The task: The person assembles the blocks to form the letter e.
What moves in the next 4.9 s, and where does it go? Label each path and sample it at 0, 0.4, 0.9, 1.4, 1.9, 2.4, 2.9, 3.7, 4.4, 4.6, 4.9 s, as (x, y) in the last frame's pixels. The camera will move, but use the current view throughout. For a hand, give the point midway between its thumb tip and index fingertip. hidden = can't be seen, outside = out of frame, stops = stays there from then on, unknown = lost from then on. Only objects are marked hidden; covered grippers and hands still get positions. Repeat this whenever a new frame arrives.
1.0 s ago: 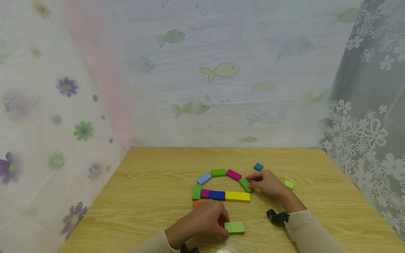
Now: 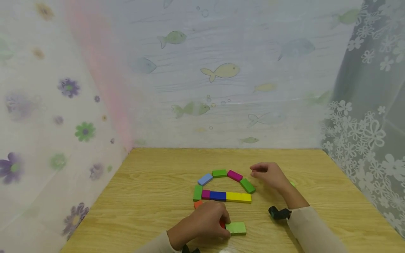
small teal-blue block: (259, 168) (259, 168) (258, 167) (259, 167) (259, 166) (260, 167) (260, 176) (260, 193) (250, 210) (247, 211) (241, 210)
left hand: (228, 231) (228, 231) (228, 231) (229, 231) (228, 231) (229, 231) (229, 231) (229, 231) (225, 226) (223, 224) (219, 219)
right hand: (249, 171) (255, 162) (256, 165) (256, 168) (256, 167) (255, 168) (255, 176) (254, 195) (246, 213) (243, 214) (237, 213)

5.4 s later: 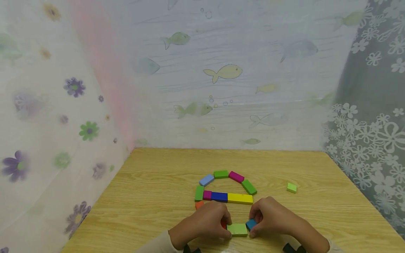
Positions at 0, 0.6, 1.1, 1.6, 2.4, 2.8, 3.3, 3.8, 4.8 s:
small teal-blue block: (252, 225) (257, 230) (266, 241) stops
left hand: (230, 232) (234, 238) (243, 251) stops
right hand: (248, 228) (253, 234) (263, 245) (263, 246) (263, 241) (263, 243) (265, 227) (281, 195) (299, 192)

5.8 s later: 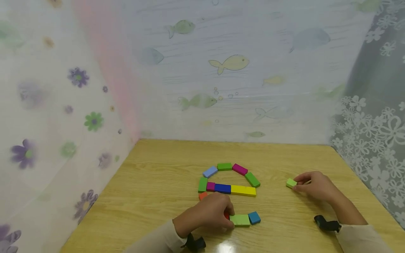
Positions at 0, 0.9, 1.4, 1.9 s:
small lime-green square block: (292, 183) (273, 200) (265, 207) (264, 211)
right hand: (291, 184) (274, 201) (266, 208) (265, 213)

